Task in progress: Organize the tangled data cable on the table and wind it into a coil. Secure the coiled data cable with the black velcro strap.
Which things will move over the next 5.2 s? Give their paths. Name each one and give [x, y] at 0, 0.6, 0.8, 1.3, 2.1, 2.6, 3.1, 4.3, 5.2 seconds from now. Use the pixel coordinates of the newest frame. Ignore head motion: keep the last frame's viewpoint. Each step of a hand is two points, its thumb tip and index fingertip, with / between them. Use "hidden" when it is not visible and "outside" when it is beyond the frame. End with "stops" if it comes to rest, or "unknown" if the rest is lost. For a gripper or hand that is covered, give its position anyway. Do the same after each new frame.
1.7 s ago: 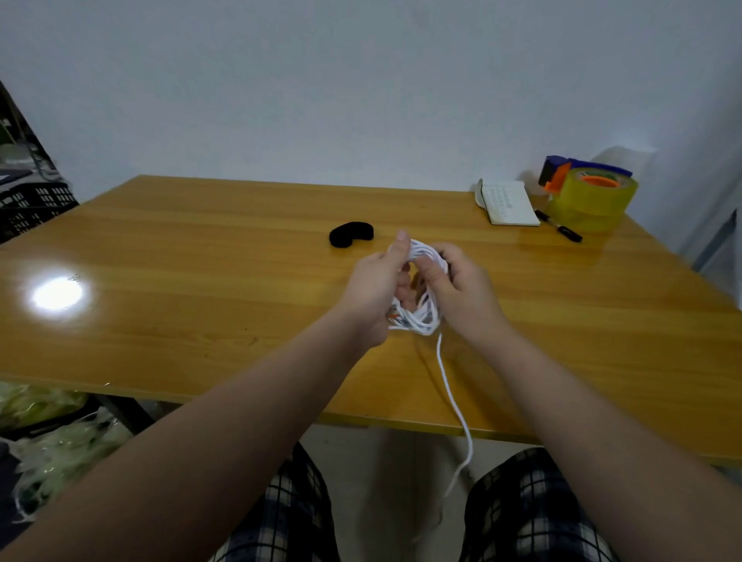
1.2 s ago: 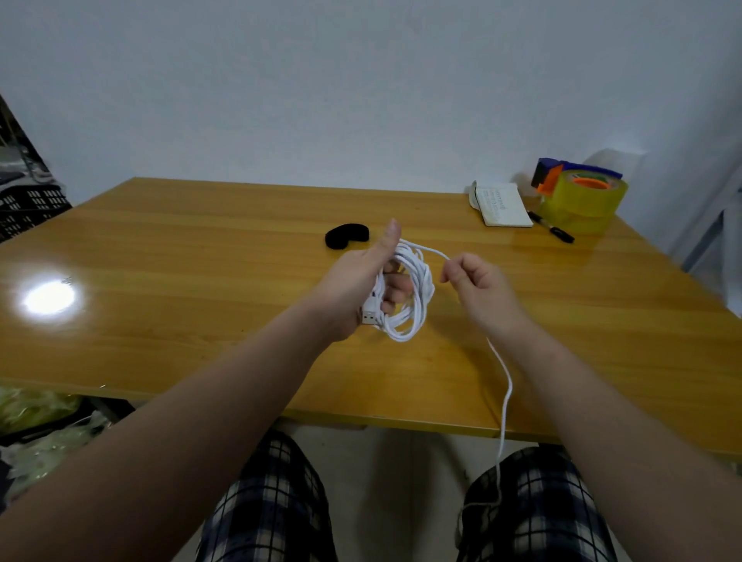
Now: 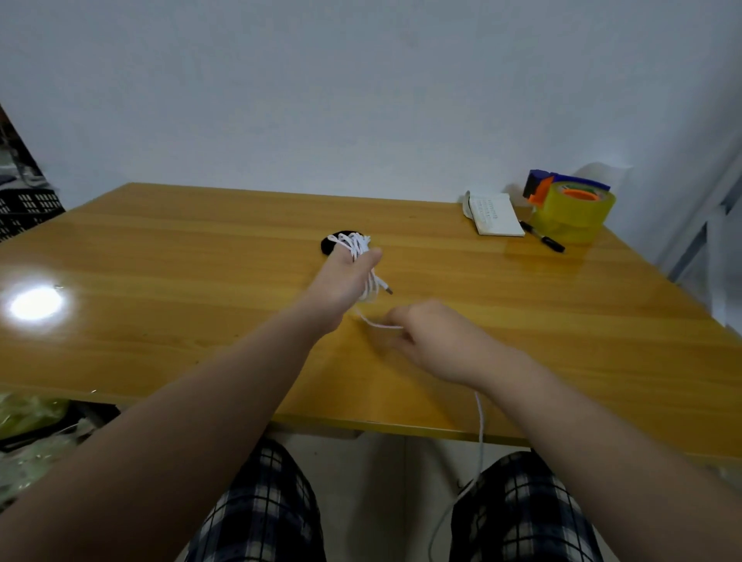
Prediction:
white data cable: [364, 264] [394, 294] [387, 299] [405, 286] [362, 269] [395, 323] [411, 278] [375, 295] [347, 270]
black velcro strap: [330, 242] [330, 242] [330, 242] [330, 242] [330, 242] [330, 242] [330, 242] [330, 242] [355, 246]
left hand: [382, 247]/[375, 259] [430, 301]/[400, 315] [411, 267]/[385, 288] [412, 265]/[406, 271] [376, 263]/[370, 266] [429, 273]/[408, 322] [385, 222]/[381, 262] [376, 243]/[379, 254] [329, 228]/[328, 244]
right hand: [386, 336]/[384, 330] [410, 260]/[422, 264] [437, 249]/[451, 261] [444, 269]/[448, 297] [388, 322]/[387, 324] [409, 275]/[423, 274] [436, 275]/[412, 271] [390, 237]/[376, 261] [355, 253]/[353, 240]

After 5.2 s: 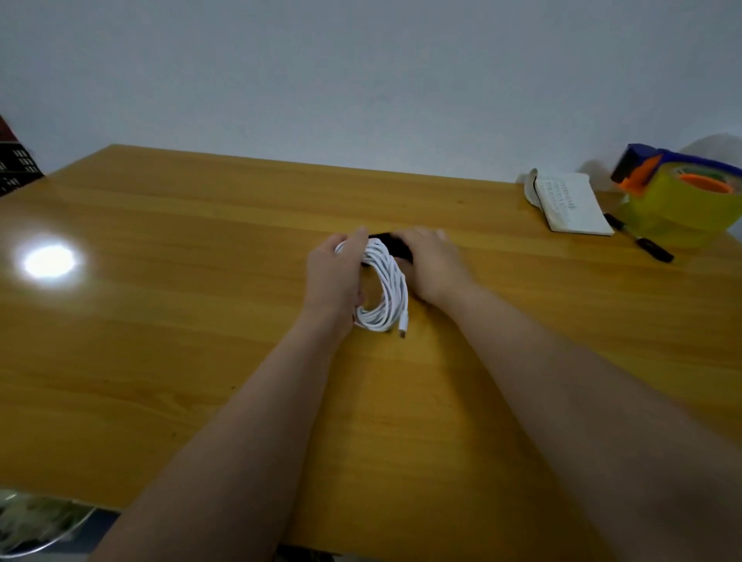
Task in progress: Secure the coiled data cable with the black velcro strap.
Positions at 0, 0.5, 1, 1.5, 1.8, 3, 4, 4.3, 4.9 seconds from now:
white data cable: [387, 290] [408, 306] [408, 366] [443, 372] [445, 376] [473, 400] [475, 395] [483, 408] [481, 399]
black velcro strap: [392, 245] [457, 295] [502, 269] [487, 328] [498, 312] [522, 358] [537, 373] [551, 387] [532, 466]
left hand: [363, 229]/[362, 254] [420, 246]/[432, 216] [448, 308]/[448, 319] [467, 289]/[471, 294] [453, 289]/[458, 296] [489, 300]/[483, 332] [485, 300]/[505, 317] [512, 318]/[508, 326] [473, 285]/[484, 316]
right hand: [392, 254]/[389, 235] [466, 253]/[458, 260] [608, 153]/[580, 176] [478, 323]/[453, 305] [524, 347]/[525, 306] [478, 352]/[517, 245] [526, 317]/[501, 291] [525, 308]/[511, 321] [484, 382]/[485, 343]

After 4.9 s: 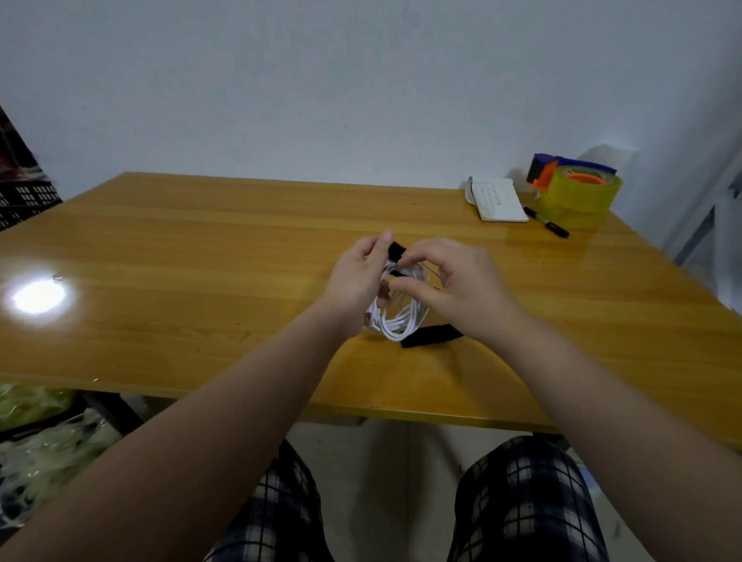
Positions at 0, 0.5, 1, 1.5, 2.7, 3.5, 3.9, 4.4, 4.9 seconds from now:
white data cable: [402, 306] [405, 311] [380, 301] [401, 312] [407, 321] [402, 317] [396, 328] stops
black velcro strap: [429, 335] [431, 283] [403, 281] [427, 258] [405, 292] [430, 267] [430, 276] [397, 267] [409, 279]
left hand: [390, 231]/[401, 253] [408, 243]/[419, 250] [387, 253]/[384, 252] [424, 269]/[423, 270] [413, 247]/[399, 268] [398, 251]/[408, 261] [402, 278]/[401, 276] [385, 261]/[390, 272] [404, 263]/[394, 273]
right hand: [391, 277]/[396, 262] [414, 278]/[405, 240] [410, 276]/[409, 276] [425, 238]/[437, 244] [406, 297]/[396, 255] [452, 239]/[454, 238] [454, 241]/[447, 253] [389, 271]/[389, 267] [400, 288]/[394, 266]

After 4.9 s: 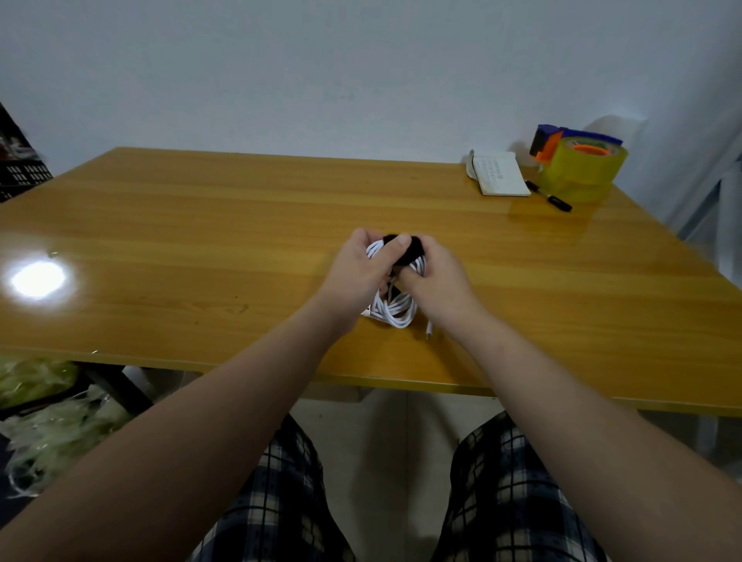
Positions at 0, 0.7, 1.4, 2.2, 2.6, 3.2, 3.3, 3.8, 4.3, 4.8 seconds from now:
white data cable: [393, 295] [392, 299] [402, 294] [408, 294] [392, 288] [393, 290] [392, 290] [396, 285] [416, 290] [422, 284]
black velcro strap: [408, 250] [409, 251] [411, 250] [408, 257] [404, 246] [419, 265] [418, 265] [415, 249] [443, 223] [432, 239]
left hand: [403, 234]/[393, 244] [410, 251]/[393, 262] [408, 232]/[387, 255] [409, 239]/[384, 266] [398, 234]/[387, 256] [411, 231]/[386, 258] [413, 231]/[390, 258] [403, 226]/[390, 247] [424, 245]/[426, 237] [438, 247]/[437, 226]
right hand: [399, 259]/[393, 237] [395, 263]/[395, 244] [404, 263]/[411, 229] [410, 281]/[424, 247] [406, 280]/[391, 268] [417, 270]/[428, 242] [401, 277]/[414, 245] [422, 235]/[439, 231] [456, 174]/[464, 142] [427, 208]/[444, 189]

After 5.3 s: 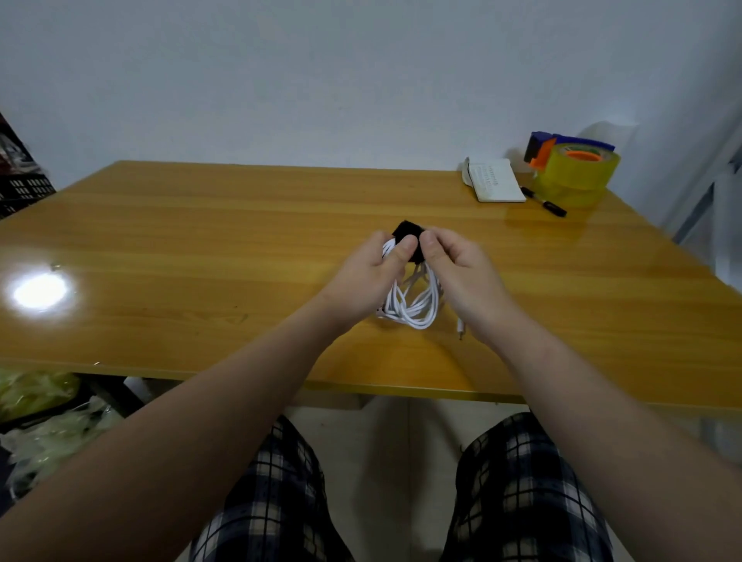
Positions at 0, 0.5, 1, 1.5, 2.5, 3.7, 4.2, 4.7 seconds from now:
white data cable: [412, 292] [404, 304] [402, 303] [401, 303] [398, 267] [394, 297] [383, 237] [353, 216]
black velcro strap: [409, 238] [421, 253] [416, 259] [422, 264] [402, 228] [391, 259] [386, 206] [339, 191]
left hand: [411, 234]/[408, 248] [404, 234]/[395, 257] [400, 237]/[393, 256] [414, 266]/[405, 268] [391, 239]/[383, 237] [381, 240]/[382, 255] [380, 216]/[376, 196] [334, 202]/[323, 202]
right hand: [420, 231]/[401, 231] [395, 258]/[394, 241] [394, 267]/[399, 230] [401, 269]/[398, 240] [406, 262]/[402, 256] [379, 230]/[386, 244] [375, 169]/[391, 211] [368, 196]/[356, 197]

